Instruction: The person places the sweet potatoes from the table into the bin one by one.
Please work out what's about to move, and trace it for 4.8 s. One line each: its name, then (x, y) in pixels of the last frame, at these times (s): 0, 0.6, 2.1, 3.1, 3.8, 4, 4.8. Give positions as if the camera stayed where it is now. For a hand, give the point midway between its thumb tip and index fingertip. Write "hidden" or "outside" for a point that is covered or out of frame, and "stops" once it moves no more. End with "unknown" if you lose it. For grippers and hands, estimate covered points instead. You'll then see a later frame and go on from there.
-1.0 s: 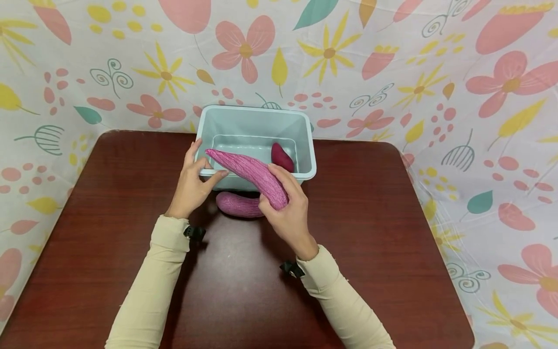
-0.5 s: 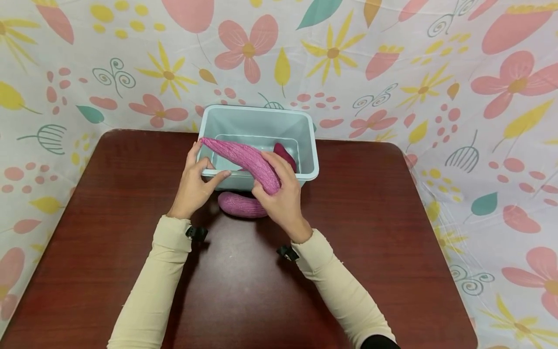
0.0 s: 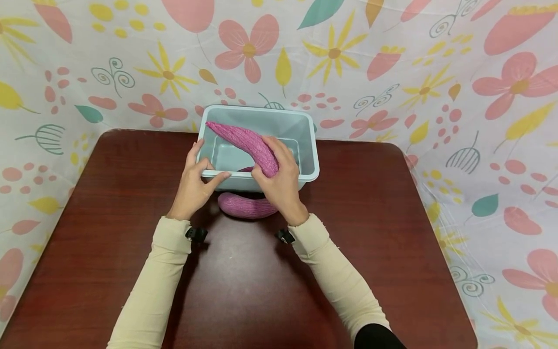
long curved purple sweet potato: (249, 142) (250, 129) (258, 148) stops
right hand: (269, 151) (269, 137) (261, 163) (253, 203) stops

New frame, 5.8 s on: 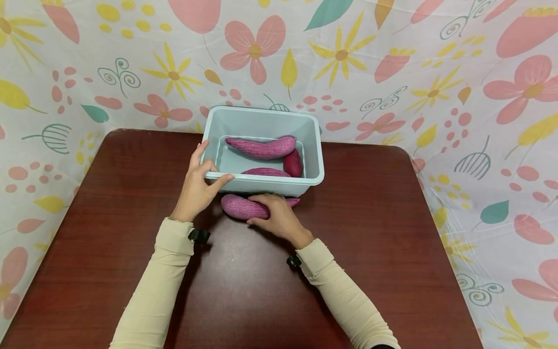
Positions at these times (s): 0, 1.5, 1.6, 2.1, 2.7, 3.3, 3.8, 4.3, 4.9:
thick tapered purple sweet potato: (255, 210) (255, 210) (256, 211) (258, 211) (262, 209) (259, 203) (267, 178) (257, 160) (249, 150)
right hand: (257, 210) (258, 211) (258, 211) (261, 211) (266, 211) (263, 205) (271, 178) (260, 161) (251, 149)

